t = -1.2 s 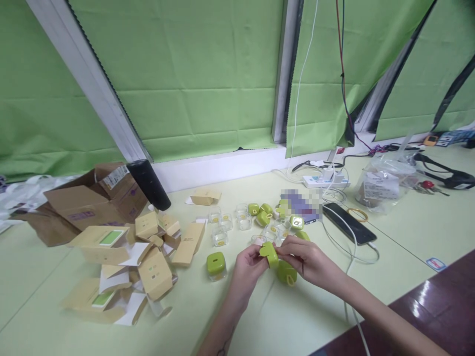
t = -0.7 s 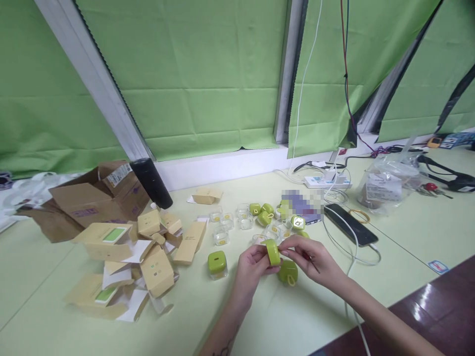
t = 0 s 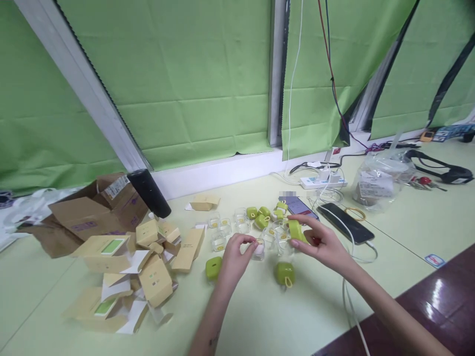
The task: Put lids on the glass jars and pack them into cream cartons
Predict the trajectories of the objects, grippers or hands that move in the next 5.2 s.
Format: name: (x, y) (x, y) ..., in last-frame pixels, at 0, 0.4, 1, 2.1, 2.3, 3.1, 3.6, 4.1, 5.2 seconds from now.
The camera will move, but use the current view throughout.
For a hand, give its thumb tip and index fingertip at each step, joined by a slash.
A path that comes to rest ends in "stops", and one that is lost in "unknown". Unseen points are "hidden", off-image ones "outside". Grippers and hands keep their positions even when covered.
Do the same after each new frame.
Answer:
green square lid: (296, 231) (264, 238) (243, 252) (236, 251) stops
small clear glass jar: (258, 251) (259, 249) (244, 264) (235, 261) stops
green lid with yellow loop: (284, 273) (284, 273) (284, 273) (258, 255) (259, 256) (261, 259) (256, 256) (258, 253) (267, 256)
small round white jar: hidden hidden hidden (260, 266) (262, 269) (264, 272) (263, 263) (288, 240) (269, 286)
left hand: (256, 243)/(257, 243) (261, 257)/(250, 233) (243, 265)/(242, 241) (256, 252)/(265, 260) (259, 256)/(266, 263) (266, 264)/(265, 269) (269, 262)/(256, 248) (257, 252)/(255, 246) (272, 268)/(260, 251)
right hand: (289, 244)/(286, 223) (269, 250)/(261, 229) (271, 268)/(256, 246) (285, 273)/(284, 281) (282, 281)/(275, 278) (288, 280)/(276, 275) (289, 258)/(281, 251) (289, 249)/(284, 239) (271, 261)/(276, 268)

